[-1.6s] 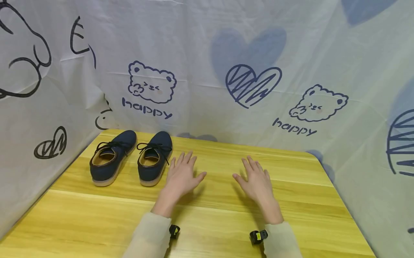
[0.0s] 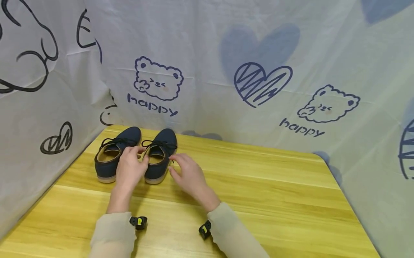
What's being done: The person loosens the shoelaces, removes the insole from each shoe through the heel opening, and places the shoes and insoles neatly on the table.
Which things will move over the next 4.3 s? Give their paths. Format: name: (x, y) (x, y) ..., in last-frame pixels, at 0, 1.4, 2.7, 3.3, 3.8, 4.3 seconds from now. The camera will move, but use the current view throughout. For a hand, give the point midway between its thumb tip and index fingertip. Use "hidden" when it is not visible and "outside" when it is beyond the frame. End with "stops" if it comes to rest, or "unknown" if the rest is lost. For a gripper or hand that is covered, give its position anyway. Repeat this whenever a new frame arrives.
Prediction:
navy lace-up shoe: (160, 155) (168, 160) (191, 176) (202, 188) (211, 194) (209, 194)
black shoelace: (160, 144) (169, 151) (189, 166) (199, 178) (209, 185) (210, 188)
left hand: (149, 152) (160, 157) (182, 163) (189, 171) (197, 179) (195, 185)
right hand: (170, 161) (171, 172) (202, 187) (221, 197) (234, 200) (237, 196)

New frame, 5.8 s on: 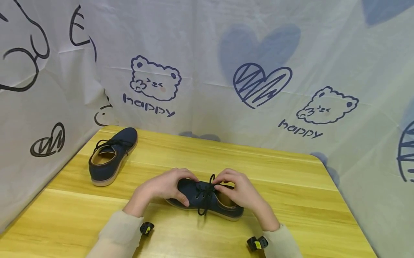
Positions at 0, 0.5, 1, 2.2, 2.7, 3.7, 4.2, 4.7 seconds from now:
right hand: (212, 183) (212, 183) (213, 181) (213, 179) (213, 179) (215, 176) (216, 175) (218, 173)

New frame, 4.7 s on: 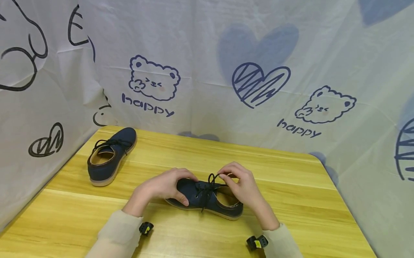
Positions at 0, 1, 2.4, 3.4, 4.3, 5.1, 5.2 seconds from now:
right hand: (217, 173) (220, 171) (226, 167) (232, 164) (238, 161) (248, 158) (251, 157)

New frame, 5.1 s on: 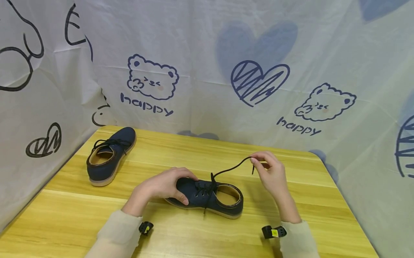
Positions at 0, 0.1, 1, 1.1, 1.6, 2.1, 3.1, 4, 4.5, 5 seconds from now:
right hand: (248, 157) (250, 156) (255, 162) (255, 164) (252, 168) (249, 169) (218, 171) (208, 178) (209, 177) (219, 184)

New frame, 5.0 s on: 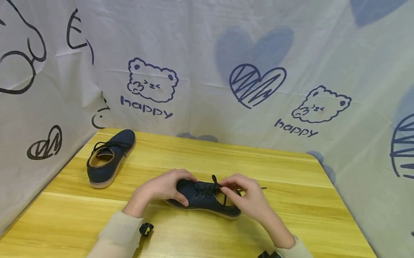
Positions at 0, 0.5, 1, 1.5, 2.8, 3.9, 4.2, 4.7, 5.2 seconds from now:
black shoelace: (215, 187) (219, 190) (215, 195) (213, 198) (211, 198) (208, 192) stops
right hand: (218, 184) (232, 196) (245, 210) (241, 218) (216, 180) (208, 186) (208, 186) (209, 183) (210, 181)

